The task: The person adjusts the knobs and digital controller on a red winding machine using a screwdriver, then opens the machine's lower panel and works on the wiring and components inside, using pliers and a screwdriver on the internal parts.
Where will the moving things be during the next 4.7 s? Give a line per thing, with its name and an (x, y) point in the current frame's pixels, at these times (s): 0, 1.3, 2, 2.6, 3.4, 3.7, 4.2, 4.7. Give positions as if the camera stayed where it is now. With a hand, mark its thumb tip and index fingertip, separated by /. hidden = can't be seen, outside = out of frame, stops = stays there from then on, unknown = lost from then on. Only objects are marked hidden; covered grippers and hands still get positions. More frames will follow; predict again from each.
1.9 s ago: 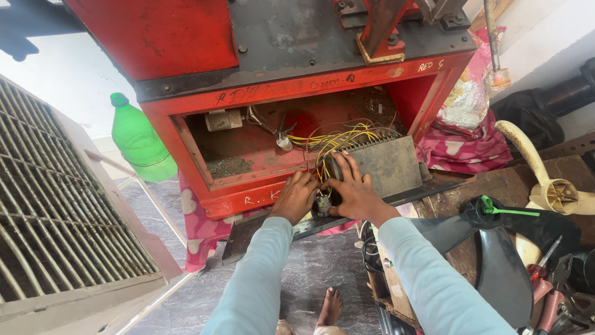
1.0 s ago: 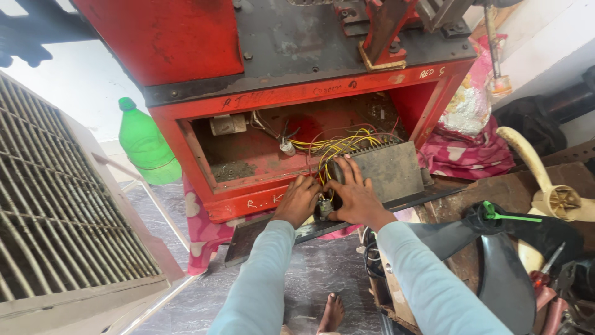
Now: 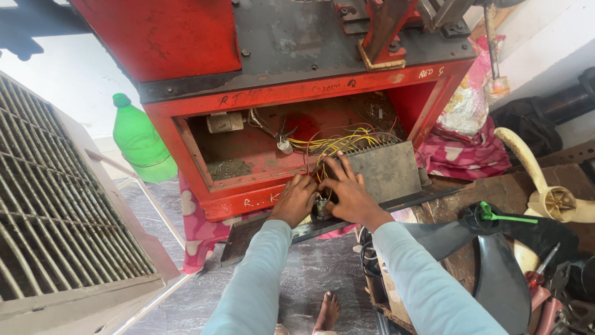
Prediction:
pink-handled pliers: (549, 302) (549, 302) (549, 302) (549, 302) (547, 319) (546, 318) (552, 326) (542, 320)
red-handled screwdriver: (538, 274) hidden (531, 277) (548, 281) (574, 289) stops
left hand: (315, 196)/(314, 189) (500, 223)/(507, 207) (481, 272)/(471, 263) (511, 262)/(492, 246) (485, 284)/(518, 250) (491, 276)/(504, 256) (490, 283)/(496, 266) (481, 279)/(502, 261)
right hand: (331, 207)/(324, 192) (527, 251)/(529, 250) (491, 262)/(492, 274) (504, 248)/(502, 245) (495, 288)/(497, 292) (491, 302)/(491, 297) (484, 301)/(489, 298) (489, 294)/(495, 301)

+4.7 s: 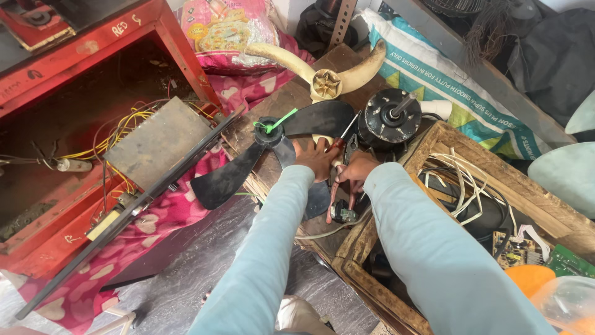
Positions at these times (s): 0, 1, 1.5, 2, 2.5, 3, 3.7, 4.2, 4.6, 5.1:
pink-handled pliers: (342, 177) (343, 172) (344, 173) (346, 115) (291, 96) (111, 147) (155, 134) (150, 141) (146, 149) (146, 154)
left hand: (330, 171)/(340, 147) (326, 166)/(324, 144) (325, 166)/(325, 142) (327, 156)/(326, 133) (229, 123)/(204, 91) (141, 183)/(126, 180) (159, 163)/(166, 169) (161, 177)/(163, 168) (148, 190)/(146, 176) (151, 183)/(152, 180)
right hand: (335, 180)/(345, 181) (329, 162)/(343, 169) (334, 164)/(344, 166) (342, 108)/(336, 99) (264, 89)/(276, 94) (152, 160)/(138, 159) (185, 145)/(168, 142) (184, 149)/(163, 150) (173, 158)/(151, 160) (180, 161)/(156, 164)

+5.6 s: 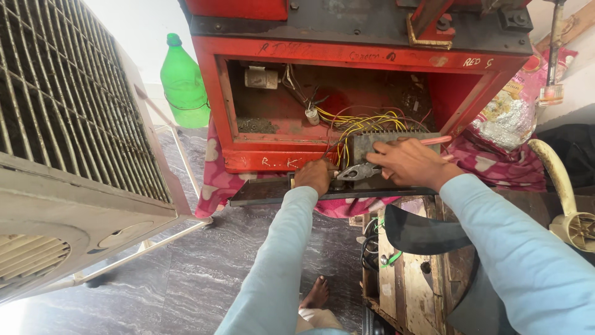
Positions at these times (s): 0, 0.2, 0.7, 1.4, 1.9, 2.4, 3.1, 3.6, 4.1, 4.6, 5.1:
left hand: (337, 172)/(337, 167) (338, 171)/(336, 169) (339, 171)/(337, 168) (339, 169)/(337, 167) (340, 169)/(338, 167) (339, 170)/(337, 167) (335, 177)/(336, 169) (320, 186)/(326, 181) (318, 161)/(318, 162) (309, 149)/(306, 149) (340, 179)/(340, 174)
right hand: (386, 174)/(372, 160) (388, 182)/(369, 169) (388, 172)/(373, 156) (384, 174)/(371, 159) (388, 180)/(363, 168) (389, 174)/(368, 164) (394, 179)/(382, 158) (393, 179)/(384, 158) (396, 180)/(387, 159) (395, 184)/(389, 167) (395, 183)/(389, 167)

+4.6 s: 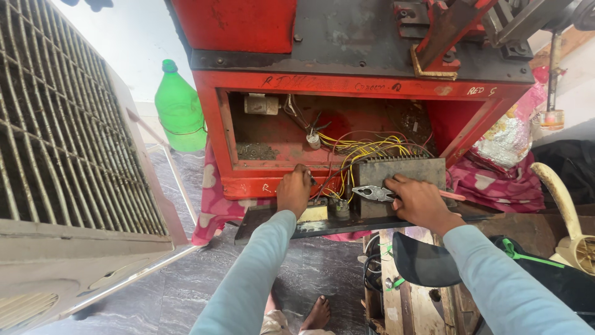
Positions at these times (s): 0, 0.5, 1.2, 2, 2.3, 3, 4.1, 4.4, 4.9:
pink-handled pliers: (398, 195) (398, 196) (413, 192) (428, 199) stops
red-handled screwdriver: hidden hidden hidden (542, 311) (561, 311) (537, 191) (358, 149) (356, 150) (351, 149)
left hand: (308, 171)/(305, 171) (342, 202)/(341, 196) (318, 171)/(316, 174) (509, 271)/(511, 264) (506, 304)/(505, 294) (389, 188)/(382, 176) (354, 227)/(352, 201) (353, 226)/(347, 197) (348, 226)/(344, 205)
right hand: (397, 206)/(390, 189) (397, 205)/(391, 189) (405, 200)/(410, 162) (518, 284)/(508, 270) (516, 308)/(505, 294) (516, 204)/(532, 193) (347, 113)/(353, 124) (347, 108)/(353, 121) (339, 110)/(344, 123)

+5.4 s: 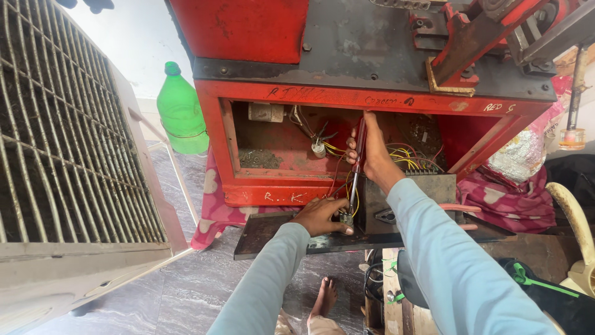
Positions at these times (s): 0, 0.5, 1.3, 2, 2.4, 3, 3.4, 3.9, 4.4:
left hand: (352, 235)/(348, 209) (355, 231)/(353, 196) (353, 233)/(351, 201) (352, 234)/(345, 212) stops
right hand: (369, 106)/(355, 134) (365, 106)/(354, 131) (374, 113)/(369, 129) (370, 114)/(350, 130) (371, 113)/(349, 129) (372, 113)/(352, 129) (370, 114)/(349, 130) (375, 109)/(358, 138) (368, 111)/(351, 127)

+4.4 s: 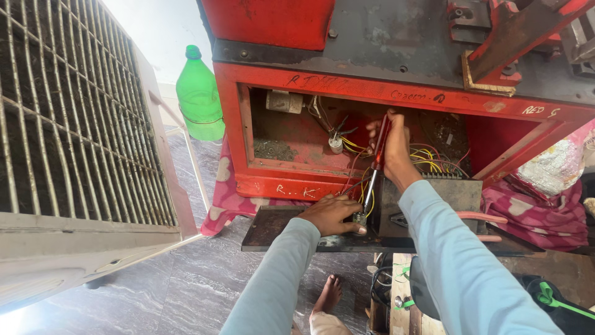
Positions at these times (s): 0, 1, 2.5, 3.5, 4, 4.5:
right hand: (392, 107)/(372, 124) (369, 120)/(377, 112) (384, 110)/(380, 109) (379, 105)/(376, 114) (396, 105)/(374, 117) (393, 108)/(366, 120)

